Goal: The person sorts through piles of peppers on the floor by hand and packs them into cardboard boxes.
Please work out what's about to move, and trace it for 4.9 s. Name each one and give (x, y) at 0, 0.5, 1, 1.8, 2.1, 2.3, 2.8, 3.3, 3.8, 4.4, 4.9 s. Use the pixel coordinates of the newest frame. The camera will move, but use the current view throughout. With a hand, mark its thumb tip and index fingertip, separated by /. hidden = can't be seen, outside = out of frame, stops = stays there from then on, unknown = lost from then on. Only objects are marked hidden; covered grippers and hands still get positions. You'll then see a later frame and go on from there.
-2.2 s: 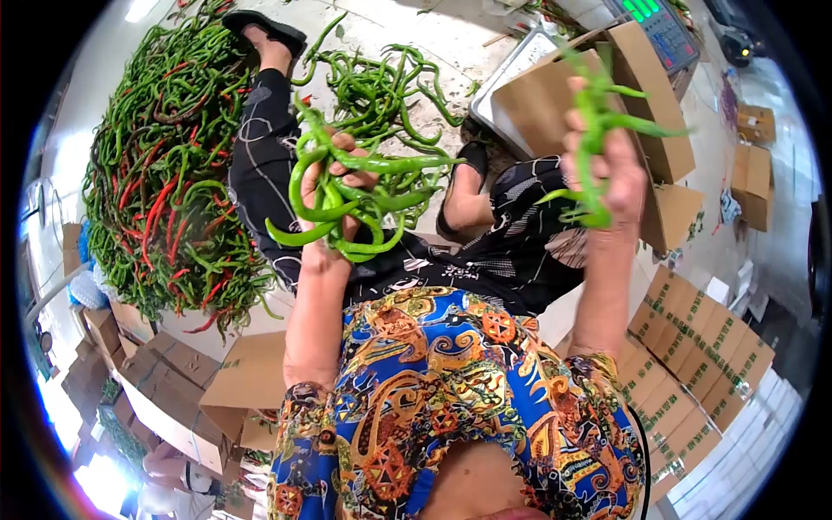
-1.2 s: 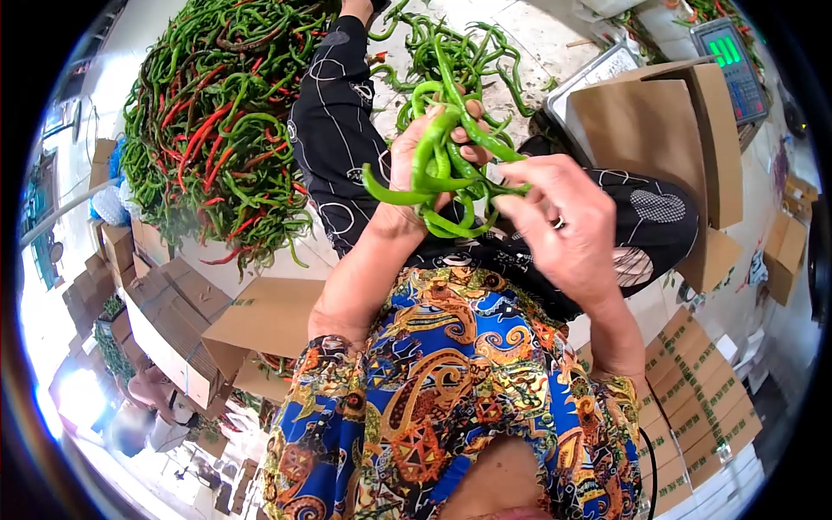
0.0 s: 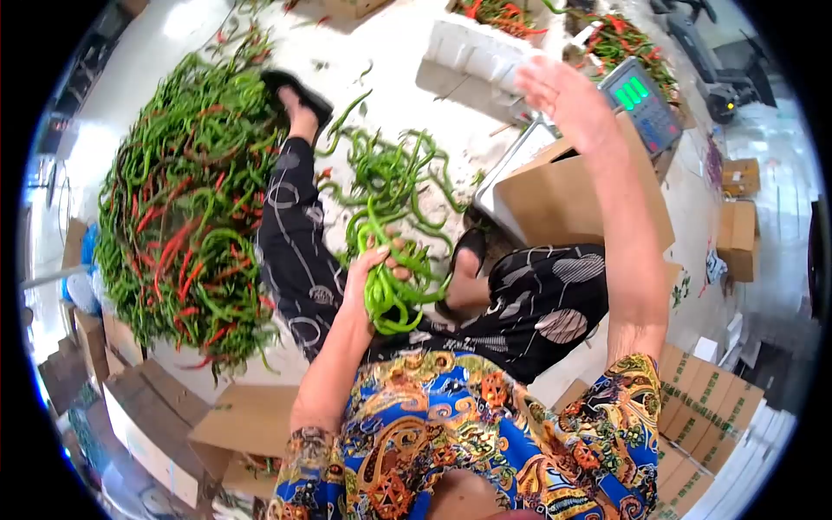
bunch of curly green peppers: (387, 279) (383, 284) (397, 273) (368, 282) (375, 285) (380, 285) (412, 286) stops
handful of long green peppers: hidden hidden (428, 282) (481, 250) (574, 220) (680, 217) (666, 221) (660, 207) (647, 205) (651, 197) (647, 69)
left hand: (383, 251)/(388, 230) (381, 248)/(392, 224) (412, 249)/(403, 228) (358, 243)/(374, 225) (369, 241)/(383, 224) (375, 244)/(387, 228) (411, 244)/(421, 227) (419, 253)/(426, 235) (422, 257)/(427, 245) (424, 258)/(429, 247) (417, 250)/(419, 249)
right hand: (545, 61)/(531, 61) (428, 254)/(421, 247) (403, 299)/(422, 262) (491, 258)/(471, 256) (591, 226)/(563, 210) (694, 230)/(678, 197) (642, 243)/(654, 225) (649, 224)/(659, 207) (665, 202)/(661, 187) (663, 199)/(657, 191) (675, 68)/(663, 56)

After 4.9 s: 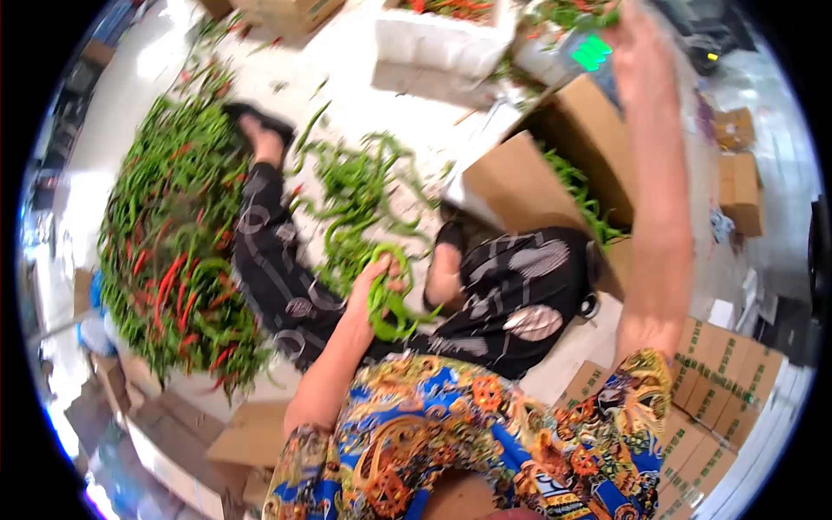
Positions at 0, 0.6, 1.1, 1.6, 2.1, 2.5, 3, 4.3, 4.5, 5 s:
bunch of curly green peppers: (389, 296) (367, 272) (393, 279) (398, 276) (434, 249) (467, 230) (480, 231) (637, 201) hidden hidden
left hand: (385, 256)/(388, 253) (352, 232)/(361, 208) (340, 236)/(375, 221) (356, 237)/(388, 221) (307, 249)/(318, 233) (373, 267)/(381, 256) (412, 238)/(419, 237) (566, 127)/(553, 96) (450, 140)/(448, 128) (351, 257)/(351, 253)
right hand: (627, 11)/(611, 1) (362, 294)/(362, 280) (401, 271)/(389, 263) (391, 273)/(393, 257) (447, 247)/(420, 238) (497, 221)/(451, 207) (510, 211)/(482, 192) (630, 212)/(630, 197) (612, 239)/(624, 225) (409, 306)/(410, 291)

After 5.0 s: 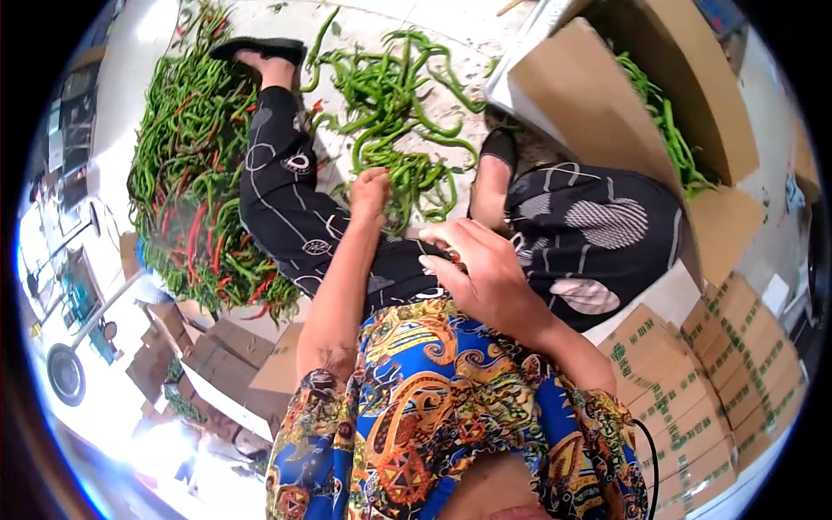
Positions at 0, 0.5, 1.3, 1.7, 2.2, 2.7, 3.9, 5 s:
bunch of green peppers: hidden (408, 180) (397, 187) (390, 185) (333, 174) (338, 227) (358, 201) (396, 199)
left hand: (386, 174)/(386, 169) (419, 189)/(394, 169) (429, 168)/(400, 169) (419, 164)/(393, 167) (327, 176)/(332, 152) (309, 225)/(339, 185) (381, 221)/(362, 172) (355, 189)/(374, 162)
right hand: (433, 261)/(435, 241) (445, 197)/(453, 192) (422, 185)/(421, 169) (414, 182)/(413, 167) (399, 188)/(393, 174) (387, 189)/(367, 180) (409, 189)/(405, 176) (416, 161)/(420, 148)

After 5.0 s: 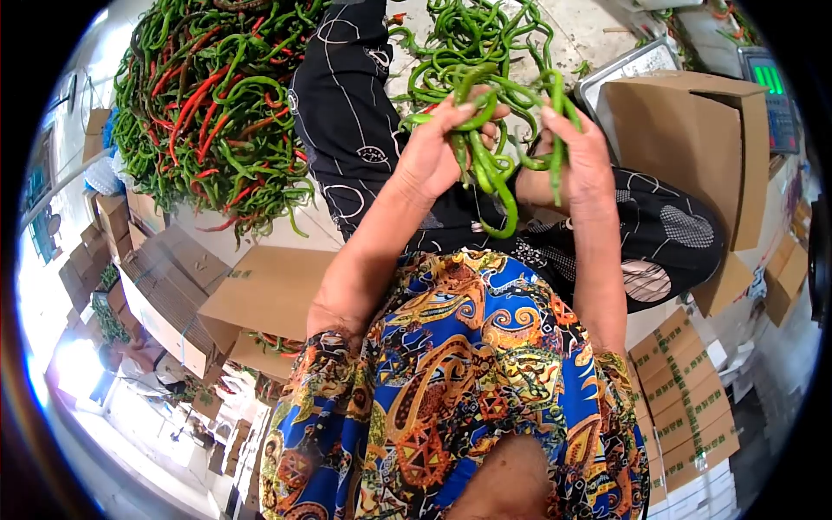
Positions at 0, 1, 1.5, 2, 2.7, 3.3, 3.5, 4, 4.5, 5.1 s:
bunch of green peppers: (501, 136) (491, 125) (494, 114) (498, 114) (537, 121) (546, 123) (581, 127) (616, 123) (797, 243) hidden
left hand: (467, 106)/(489, 89) (477, 109)/(480, 90) (475, 98)/(476, 83) (483, 90)/(488, 84) (507, 129)/(520, 87) (526, 143)/(542, 102) (520, 169)/(542, 141) (507, 141)/(513, 128) (444, 87)/(451, 82) (476, 51)/(489, 33)
right hand: (545, 111)/(542, 101) (477, 156)/(485, 136) (487, 143)/(497, 128) (491, 137)/(486, 129) (540, 108)/(529, 104) (552, 100)/(542, 86) (606, 100)/(574, 73) (656, 114)/(614, 68) unknown

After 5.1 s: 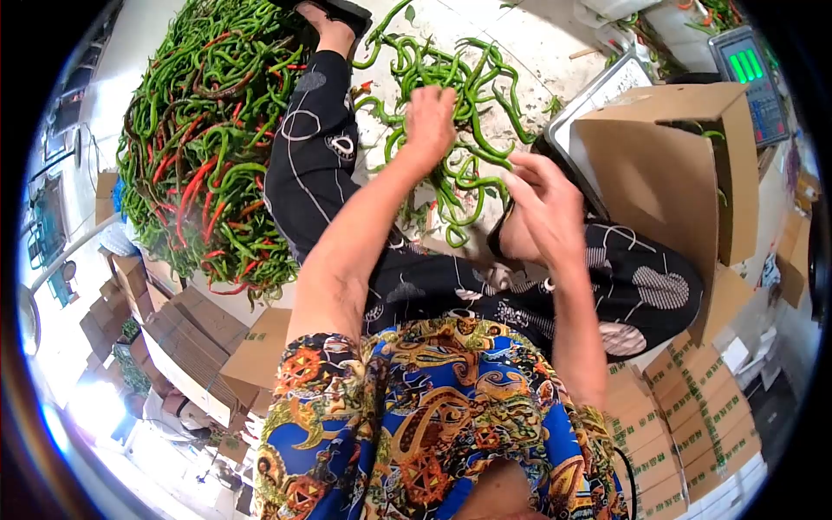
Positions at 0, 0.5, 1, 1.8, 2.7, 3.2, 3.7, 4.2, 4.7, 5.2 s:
tangled bunch of green peppers: (429, 81) (422, 72) (402, 61) (441, 77) (440, 77) (387, 102) (370, 188) (421, 197) (420, 195) (408, 198)
bunch of long green peppers: hidden hidden (504, 108) (509, 112) (492, 101) (499, 139) (547, 184) (579, 182) (545, 246) (516, 257)
left hand: (442, 116)/(452, 95) (425, 100)/(427, 95) (382, 62)/(378, 53) (434, 86)/(441, 63) (444, 85)/(453, 77) (392, 109)/(395, 105) (370, 197)/(382, 183) (415, 220)/(424, 190) (422, 220)/(425, 184) (444, 217)/(430, 168)
right hand: (510, 177)/(514, 158) (495, 146)/(529, 111) (503, 140)/(512, 126) (504, 129)/(509, 116) (489, 121)/(484, 110) (498, 149)/(497, 130) (558, 208)/(539, 176) (586, 206)/(549, 172) (543, 267)/(531, 222) (522, 289)/(518, 271)

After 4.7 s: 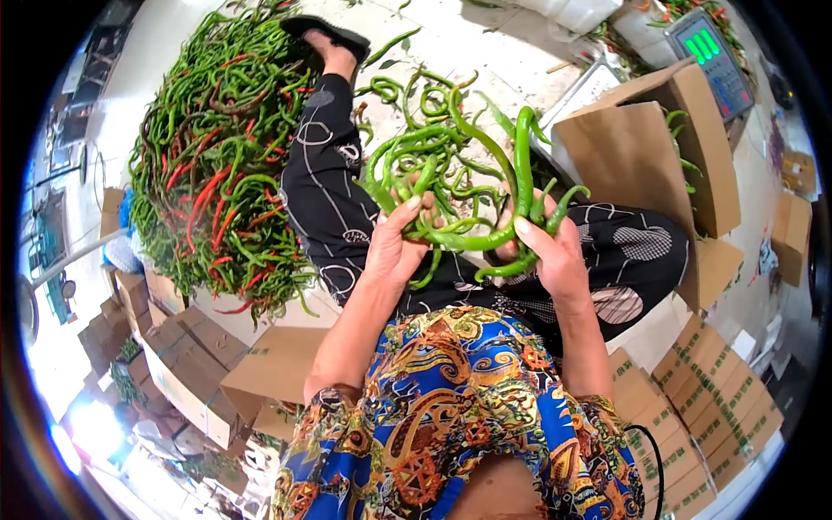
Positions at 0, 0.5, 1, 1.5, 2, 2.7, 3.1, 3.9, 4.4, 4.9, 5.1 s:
tangled bunch of green peppers: (413, 182) (404, 178) (386, 176) (500, 168) (496, 167) (455, 168) (434, 163) (411, 173) (413, 175) (717, 109) (711, 109)
bunch of long green peppers: (523, 208) (500, 227) (552, 212) (588, 216) (629, 179) hidden hidden hidden hidden hidden hidden
handful of slender green peppers: hidden hidden hidden hidden hidden hidden (533, 196) (470, 207) (529, 200) (748, 225) (723, 192)
left hand: (416, 200)/(417, 175) (434, 188)/(421, 155) (387, 178)/(402, 166) (522, 182)/(509, 157) (513, 181)/(503, 158) (467, 177)/(472, 139) (445, 162)/(451, 137) (438, 174)/(451, 148) (447, 192)/(448, 179) (737, 151)/(722, 123) (713, 136)/(699, 109)
right hand: (522, 224)/(509, 192) (508, 253)/(503, 241) (560, 219)/(546, 206) (615, 224)/(592, 221) (657, 190)/(635, 177) (679, 190)/(690, 167) (531, 205)/(534, 210) (468, 228)/(457, 198) (525, 209)/(515, 199) (753, 225)/(742, 210) (730, 218)/(729, 199)

